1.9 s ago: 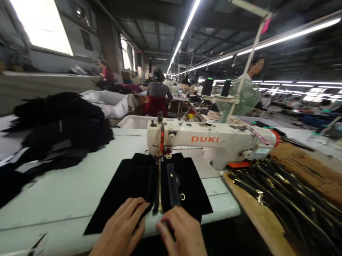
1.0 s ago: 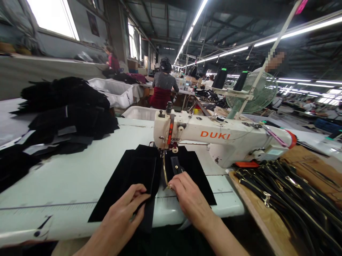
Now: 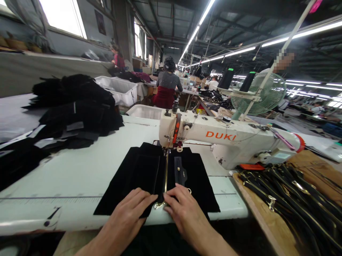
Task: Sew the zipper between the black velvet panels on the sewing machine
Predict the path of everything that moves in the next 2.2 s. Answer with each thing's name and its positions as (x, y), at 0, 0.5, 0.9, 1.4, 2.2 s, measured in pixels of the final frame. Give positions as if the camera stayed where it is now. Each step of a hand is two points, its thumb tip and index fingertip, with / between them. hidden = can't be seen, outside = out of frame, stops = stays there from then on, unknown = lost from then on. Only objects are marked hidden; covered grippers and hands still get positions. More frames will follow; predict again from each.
left hand: (138, 211)/(159, 199) (140, 208)/(160, 199) (144, 208)/(163, 202) (152, 207)/(165, 205) (149, 206)/(163, 204)

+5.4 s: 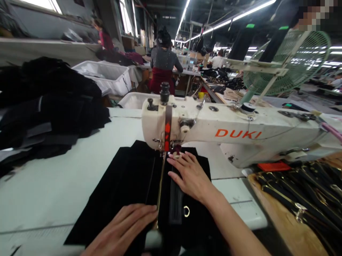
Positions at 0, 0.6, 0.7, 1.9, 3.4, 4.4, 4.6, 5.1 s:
black velvet panels with gold zipper: (155, 196) (152, 197) (152, 197) (151, 198) (149, 201) (151, 201) (151, 194) (151, 180)
left hand: (142, 245)/(155, 219) (134, 244)/(152, 227) (130, 246)/(152, 229) outside/(150, 248) outside/(153, 249) (128, 249)/(151, 249) unknown
right hand: (168, 175)/(166, 163) (163, 244)/(151, 223) (165, 242)/(150, 224) (174, 245)/(159, 224) (161, 243)/(155, 234) (156, 242)/(151, 229) unknown

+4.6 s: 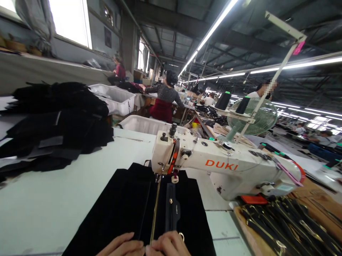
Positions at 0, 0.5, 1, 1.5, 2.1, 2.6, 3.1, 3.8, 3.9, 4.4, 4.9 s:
black velvet panels with gold zipper: (149, 213) (150, 199) (150, 188) (149, 176) (148, 172) (146, 166) (152, 173) (147, 172) stops

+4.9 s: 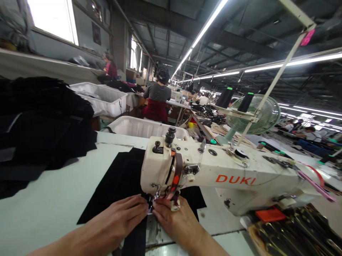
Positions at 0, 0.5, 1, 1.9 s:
black velvet panels with gold zipper: (139, 188) (137, 187) (137, 186) outside
right hand: (154, 210)/(150, 209) (155, 207)/(153, 205) (158, 209)/(164, 208) outside

